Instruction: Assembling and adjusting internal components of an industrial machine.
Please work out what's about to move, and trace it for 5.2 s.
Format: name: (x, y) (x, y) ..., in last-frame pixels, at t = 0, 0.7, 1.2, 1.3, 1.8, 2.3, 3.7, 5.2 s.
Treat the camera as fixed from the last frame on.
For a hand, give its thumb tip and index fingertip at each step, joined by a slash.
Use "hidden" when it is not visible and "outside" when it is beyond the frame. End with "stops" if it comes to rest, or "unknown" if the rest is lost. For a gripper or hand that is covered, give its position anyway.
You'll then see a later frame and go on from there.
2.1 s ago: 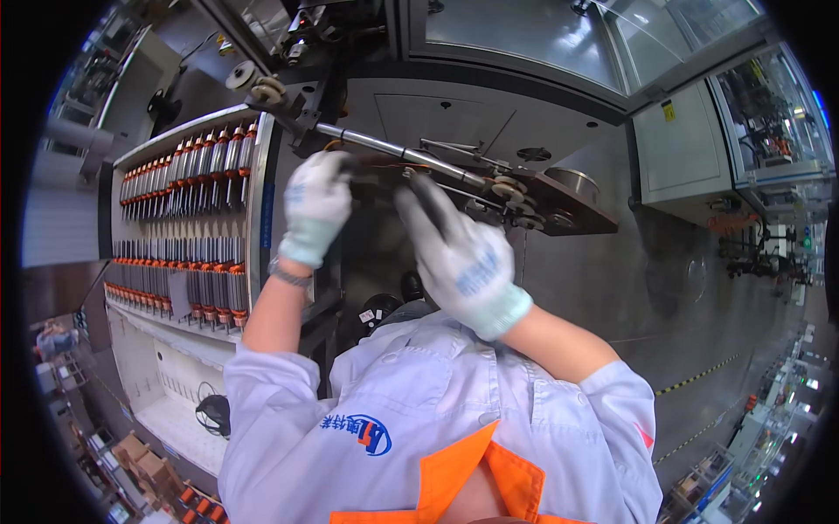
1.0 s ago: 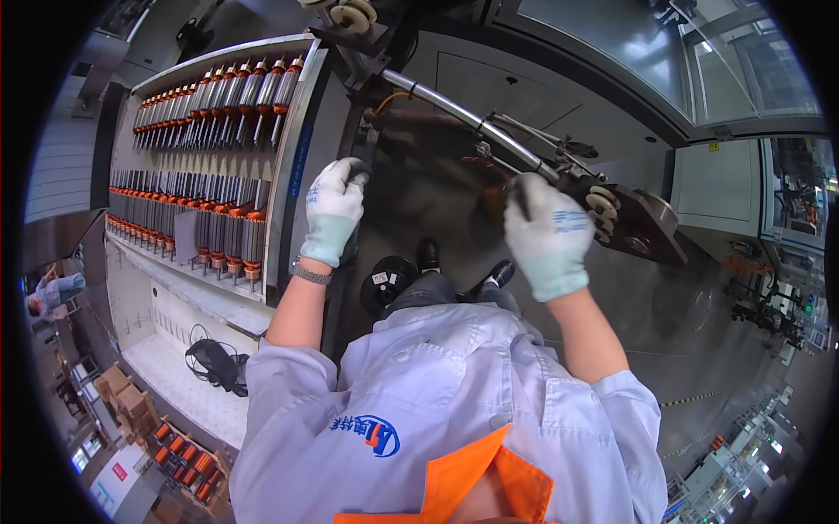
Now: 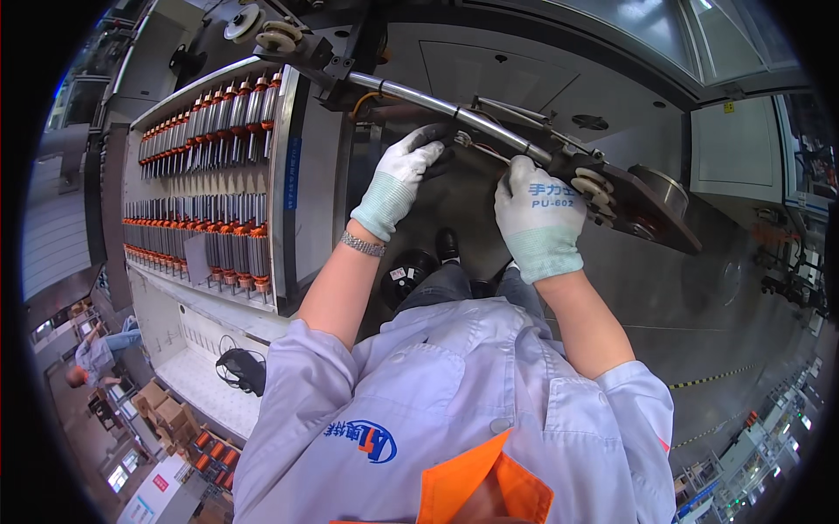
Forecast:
thin copper wire: (477, 152) (463, 141) (424, 130) (441, 130) (496, 155) (456, 139) (349, 177) (331, 30)
left hand: (437, 144)/(446, 129) (447, 134)/(455, 132) (378, 100)/(385, 93) (415, 127)/(424, 105) (445, 147)/(449, 135) (418, 124)/(424, 113) (163, 241)/(158, 223) (240, 65)/(246, 15)
right hand: (506, 181)/(519, 183) (474, 157)/(484, 148) (404, 207)/(397, 175) (417, 220)/(410, 192) (539, 175)/(530, 175) (506, 196)/(503, 176) (201, 251)/(190, 212) (469, 40)/(460, 20)

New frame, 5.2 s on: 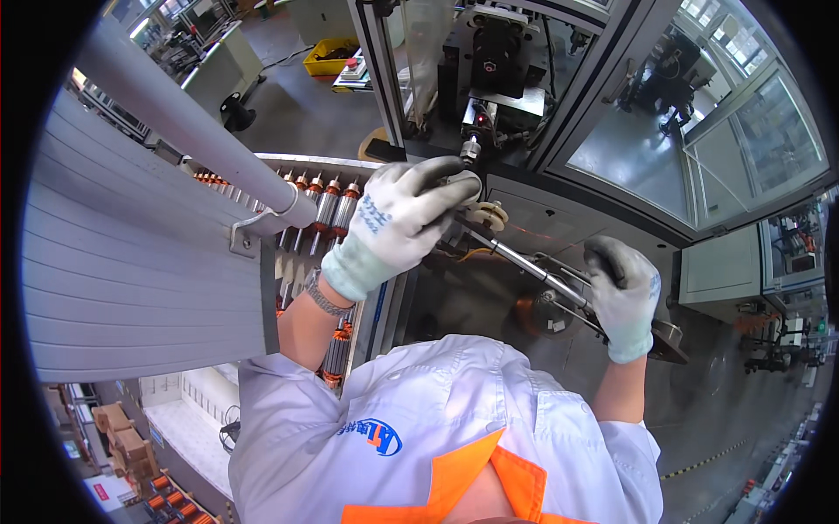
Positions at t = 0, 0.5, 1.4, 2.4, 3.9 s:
thin copper wire: (531, 232) (526, 220) (416, 233) (453, 247) hidden
left hand: (445, 219)/(470, 183) (466, 214)/(472, 203) (378, 197)/(383, 186) (439, 235)/(455, 232) (368, 282)/(376, 274)
right hand: (599, 261)/(597, 247) (552, 233)/(549, 224) (450, 241)/(453, 244) (444, 274)/(447, 264) (414, 255)/(419, 222)

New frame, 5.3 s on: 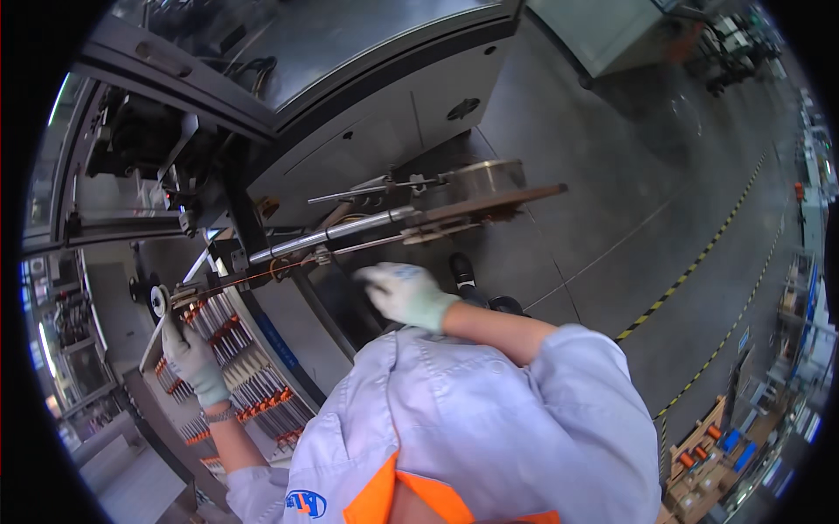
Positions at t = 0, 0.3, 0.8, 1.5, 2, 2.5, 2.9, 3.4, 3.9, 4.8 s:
thin copper wire: (243, 280) (302, 288) (307, 290) (267, 393) (330, 361) (326, 350) (255, 384) (230, 243) (262, 272) (373, 353)
left hand: (179, 324)/(168, 307) (212, 343)/(203, 326) (256, 398)/(252, 391) (300, 447)/(290, 434) (372, 419)/(367, 412) (374, 417)/(370, 411) (313, 438)/(306, 429) (319, 470)/(312, 462) (390, 479)/(380, 471) (276, 365)/(277, 357)
right hand: (372, 288)/(361, 275) (452, 280)/(445, 268) (440, 273)/(435, 262) (234, 379)/(219, 371) (254, 355)/(248, 354) (206, 325)/(198, 315) (165, 311)/(164, 301) (223, 373)/(219, 367) (275, 441)/(279, 439) (532, 328)/(519, 326)

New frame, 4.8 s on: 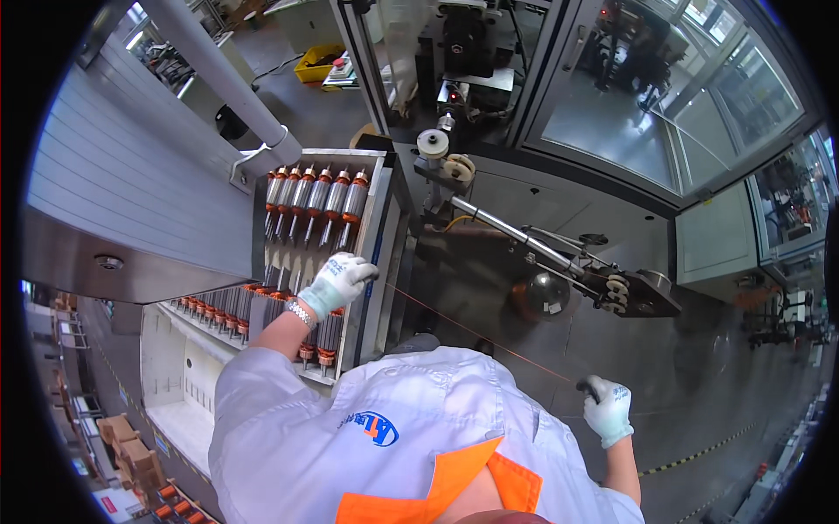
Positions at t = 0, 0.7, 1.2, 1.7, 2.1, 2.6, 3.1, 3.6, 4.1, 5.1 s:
thin copper wire: (478, 335) (526, 343) (465, 296) (448, 330) (471, 284) (482, 317) (491, 308) (465, 317) (466, 318) (486, 304)
left hand: (368, 279)/(374, 274) (493, 347)/(501, 333) (377, 293)/(380, 279) (356, 325)/(360, 311) (360, 331)/(352, 280) (463, 334)/(470, 312) (475, 338)/(477, 306) (458, 325)/(457, 319) (458, 312)/(460, 302) (483, 307)/(478, 295)
right hand: (590, 394)/(584, 387) (566, 350)/(559, 337) (594, 287)/(576, 269) (526, 342)/(523, 335) (509, 298)/(502, 301) (496, 328)/(487, 316) (493, 296)/(470, 287) (488, 320)/(479, 307) (496, 317)/(489, 304) (514, 302)/(510, 303)

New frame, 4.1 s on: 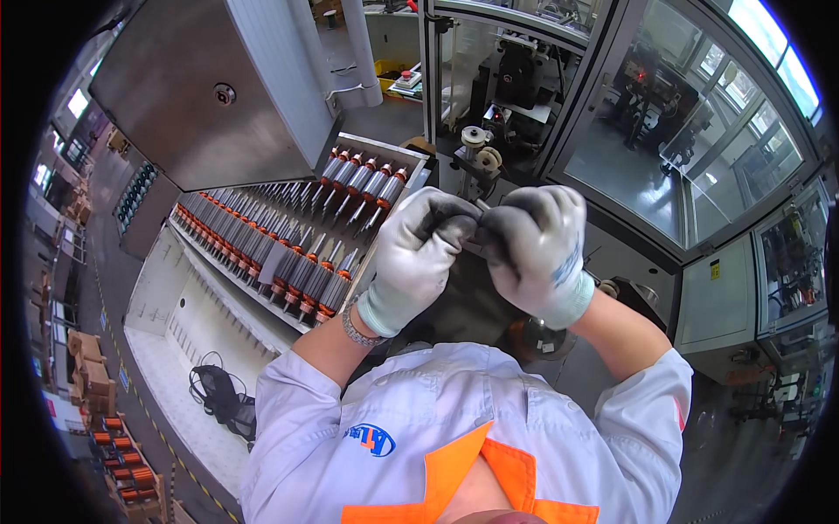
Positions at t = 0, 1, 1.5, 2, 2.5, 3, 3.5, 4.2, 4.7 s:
thin copper wire: (475, 229) (492, 217) (496, 223) (501, 229) (506, 235) (515, 221) (509, 202) (504, 208) (507, 185)
left hand: (470, 222)/(473, 215) (489, 224)/(487, 209) (506, 251)/(508, 238) (493, 228)/(496, 210) (500, 230)/(498, 216) (514, 224)/(500, 203) (488, 188)/(501, 180) (504, 204)/(495, 198) (481, 190)/(491, 168)
right hand: (498, 240)/(494, 216) (513, 225)/(510, 212) (547, 242)/(522, 233) (517, 229)/(525, 213) (521, 252)/(522, 228) (527, 220)/(500, 220) (525, 213)/(529, 193) (525, 217)/(520, 204) (529, 192)/(507, 201)

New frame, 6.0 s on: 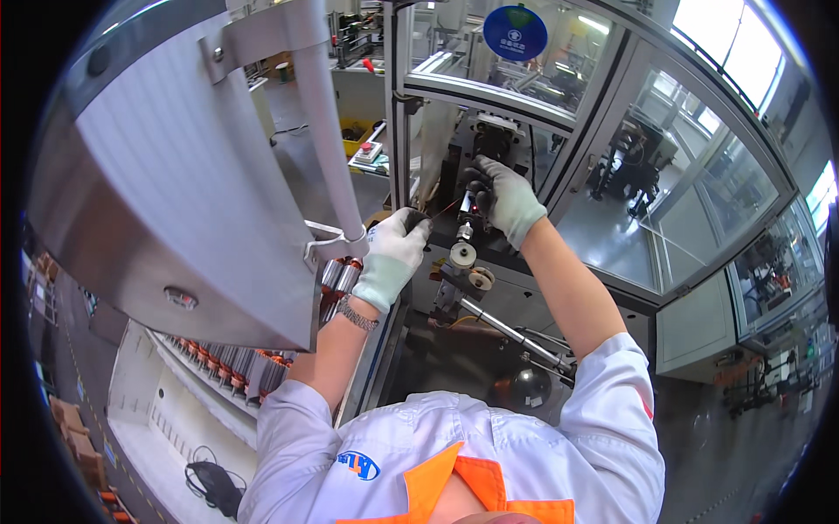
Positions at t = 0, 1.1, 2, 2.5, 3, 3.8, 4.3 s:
thin copper wire: (446, 208) (428, 277) (424, 251) (416, 271) (427, 245) (437, 243) (444, 230)
left hand: (429, 224)/(425, 225) (375, 353)/(373, 354) (335, 357)/(336, 352) (359, 333)/(364, 336) (387, 309)/(395, 313) (405, 290)/(412, 294) (419, 275)/(423, 277)
right hand: (484, 156)/(474, 164) (512, 149)/(501, 146) (476, 179)/(473, 179) (468, 195)/(459, 200) (476, 178)/(465, 182) (475, 180)/(470, 182) (471, 196)/(461, 202)

